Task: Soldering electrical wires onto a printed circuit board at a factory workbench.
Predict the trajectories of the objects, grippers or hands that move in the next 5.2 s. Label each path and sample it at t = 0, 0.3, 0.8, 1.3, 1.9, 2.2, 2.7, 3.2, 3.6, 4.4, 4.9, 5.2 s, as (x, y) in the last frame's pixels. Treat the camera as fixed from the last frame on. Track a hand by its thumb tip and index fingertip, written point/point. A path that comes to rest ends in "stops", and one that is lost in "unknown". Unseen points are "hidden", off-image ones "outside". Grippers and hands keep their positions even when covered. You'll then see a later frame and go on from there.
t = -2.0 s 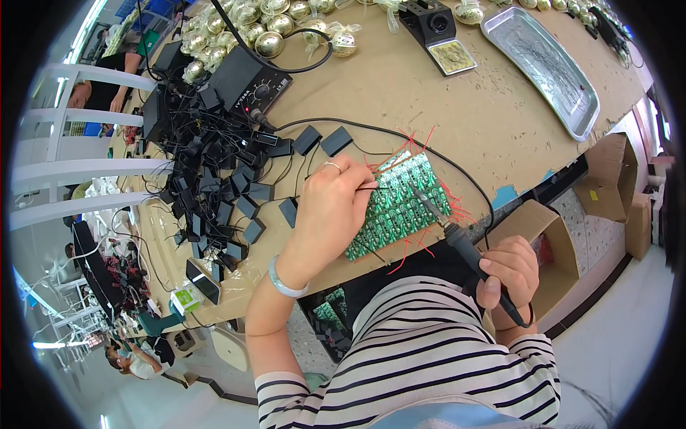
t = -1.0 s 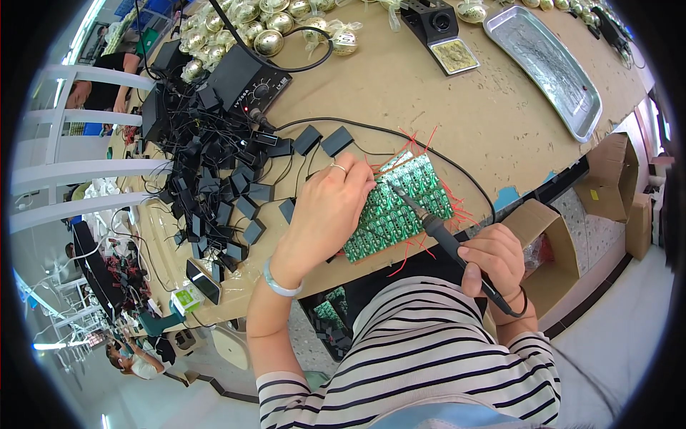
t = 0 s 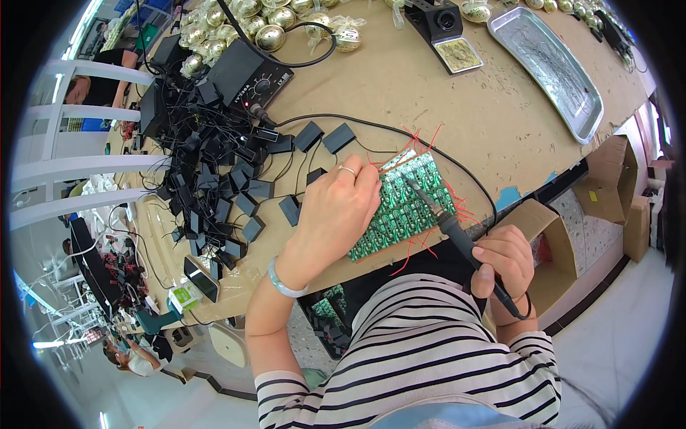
black soldering iron: (462, 240) (467, 243) (466, 247) (474, 250) (457, 258) (448, 261) (480, 261) (483, 263) (490, 228) (476, 261) (478, 228) (480, 231)
small black box with wire leads: hidden hidden hidden hidden hidden hidden hidden hidden hidden (264, 213) (248, 209) (272, 204)
left hand: (374, 187)/(371, 182) (375, 185)/(372, 182) (374, 184)/(371, 182) (370, 237)/(378, 224) (379, 206)/(382, 199) (381, 209)/(377, 208) (379, 204)/(379, 201) (371, 201)/(369, 195) (216, 231)/(197, 240) (241, 222)/(244, 216) (210, 227)/(214, 206) (234, 191)/(246, 172)
right hand: (479, 257)/(476, 249) (485, 261)/(483, 252) (484, 265)/(483, 256) (492, 270)/(491, 261) (475, 270)/(471, 262) (466, 279)/(462, 270) (497, 285)/(497, 274) (505, 275)/(504, 273) (515, 250)/(512, 239) (496, 274)/(494, 267) (499, 242)/(498, 235) (501, 245)/(499, 238)

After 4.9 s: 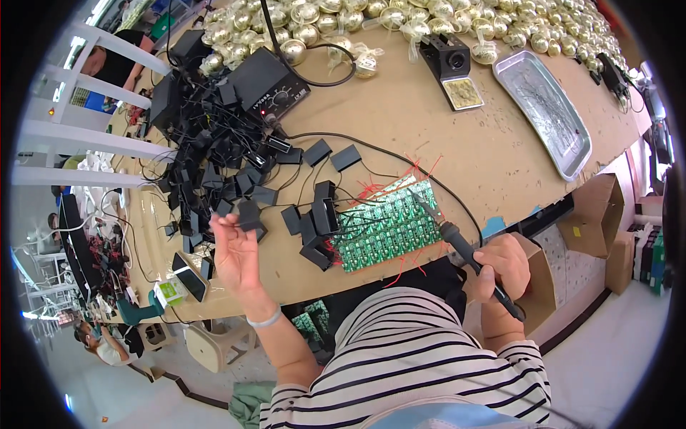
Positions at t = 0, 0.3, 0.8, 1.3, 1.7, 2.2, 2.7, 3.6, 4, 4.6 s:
black soldering iron: (464, 249) (466, 251) (463, 258) (451, 252) (444, 255) (474, 253) (475, 256) (478, 266) (459, 272) (460, 274)
small black box with wire leads: (249, 214) (275, 211) (327, 180) (355, 187) (355, 185) (355, 186) (355, 184) stops
left hand: (210, 226)/(216, 207) (242, 195)/(253, 178) (356, 205)/(360, 198) (381, 212)/(383, 205) (384, 208)/(383, 207) (383, 209)/(380, 211) (384, 208)/(379, 204) (370, 216)/(409, 197) (390, 220)/(395, 199) (391, 220)/(391, 197)
right hand: (482, 261)/(482, 255) (484, 265)/(483, 258) (481, 270)/(479, 264) (467, 263)/(465, 255) (459, 269)/(456, 260) (486, 276)/(487, 263) (490, 276)/(491, 265) (493, 286)/(493, 276) (474, 285)/(471, 277) (473, 298)/(472, 285)

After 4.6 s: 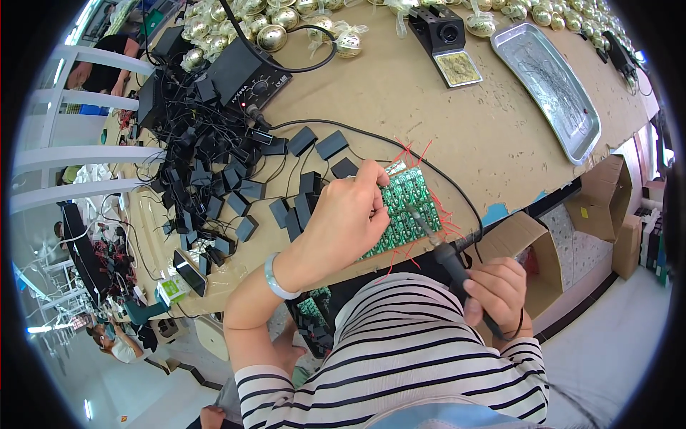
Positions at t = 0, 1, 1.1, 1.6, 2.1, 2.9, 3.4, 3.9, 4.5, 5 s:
black soldering iron: (457, 270) (495, 257) (498, 252) (489, 255) (460, 249) (463, 254) (477, 252) (480, 257) (467, 265) (461, 263)
left hand: (383, 209)/(382, 185) (354, 176)/(329, 149) (284, 148)/(242, 143) (258, 133)/(270, 122) (383, 186)/(379, 181) (379, 188)/(376, 188) (379, 188)/(375, 187) (373, 199)/(380, 182) (374, 210)/(390, 190) (382, 211)/(389, 200)
right hand: (470, 296)/(469, 282) (512, 282)/(510, 268) (515, 279)/(513, 265) (505, 276)/(504, 265) (476, 259)/(474, 253) (475, 277)/(474, 262) (492, 273)/(492, 262) (496, 277)/(495, 267) (482, 283)/(481, 273) (478, 280)/(475, 271)

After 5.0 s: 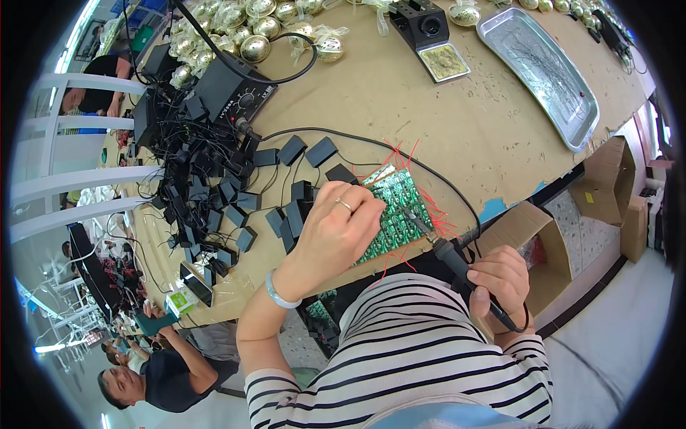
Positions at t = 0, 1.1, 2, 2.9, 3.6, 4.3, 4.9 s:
black soldering iron: (457, 264) (475, 264) (488, 255) (470, 254) (452, 242) (478, 246) (475, 251)
left hand: (374, 216)/(379, 205) (376, 215)/(382, 206) (225, 146)/(209, 148) (367, 193)/(377, 179) (376, 194)/(369, 196) (371, 197)/(370, 195) (373, 191)/(375, 183)
right hand: (475, 279)/(471, 271) (492, 289)/(492, 276) (510, 282)/(508, 268) (489, 269)/(485, 261) (470, 256)/(465, 248) (493, 272)/(492, 259) (490, 274)/(491, 263)

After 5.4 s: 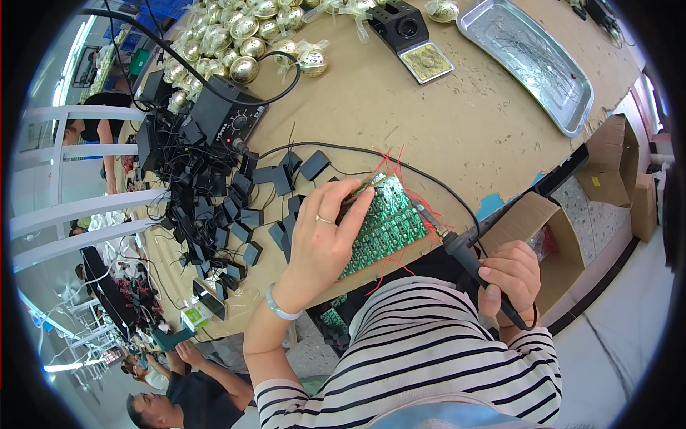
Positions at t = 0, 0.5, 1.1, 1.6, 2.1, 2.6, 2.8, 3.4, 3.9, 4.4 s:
black soldering iron: (467, 260) (464, 262) (458, 260) (456, 260) (478, 257) (477, 261) (490, 256) (484, 253) (466, 243) (456, 238)
small black box with wire leads: hidden hidden hidden hidden hidden hidden (353, 229) (326, 187) stops
left hand: (344, 215)/(368, 189) (373, 218)/(386, 209) (378, 211)/(384, 206) (378, 212)/(384, 205) (382, 211)/(385, 206) (384, 212)/(383, 200) (335, 187)/(328, 177) (286, 144)/(287, 145) (368, 192)/(380, 176) (372, 189)/(376, 178)
right hand: (486, 279)/(484, 268) (483, 276)/(478, 269) (477, 273)/(471, 267) (477, 274)/(470, 268) (496, 278)/(494, 266) (497, 284)/(495, 270) (510, 278)/(506, 265) (506, 272)/(501, 261) (486, 253)/(483, 247) (476, 250)/(472, 243)

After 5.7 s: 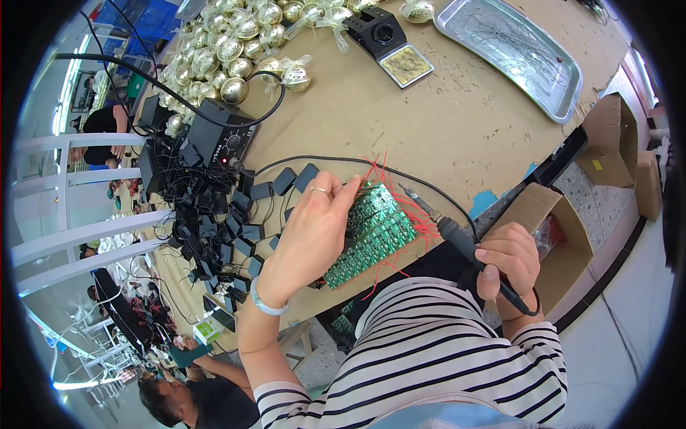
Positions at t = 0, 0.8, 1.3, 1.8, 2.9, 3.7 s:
black soldering iron: (464, 243) (458, 256) (456, 257) (477, 255) (473, 251) (419, 300)
left hand: (347, 206)/(357, 183) (374, 213)/(380, 204) (379, 214)/(383, 206) (377, 212)/(380, 210) (272, 207)/(265, 207) (253, 273)/(254, 267)
right hand: (484, 258)/(480, 250) (479, 266)/(472, 261) (477, 273)/(469, 264) (497, 275)/(493, 264) (495, 270)/(493, 259) (439, 317)/(438, 306)

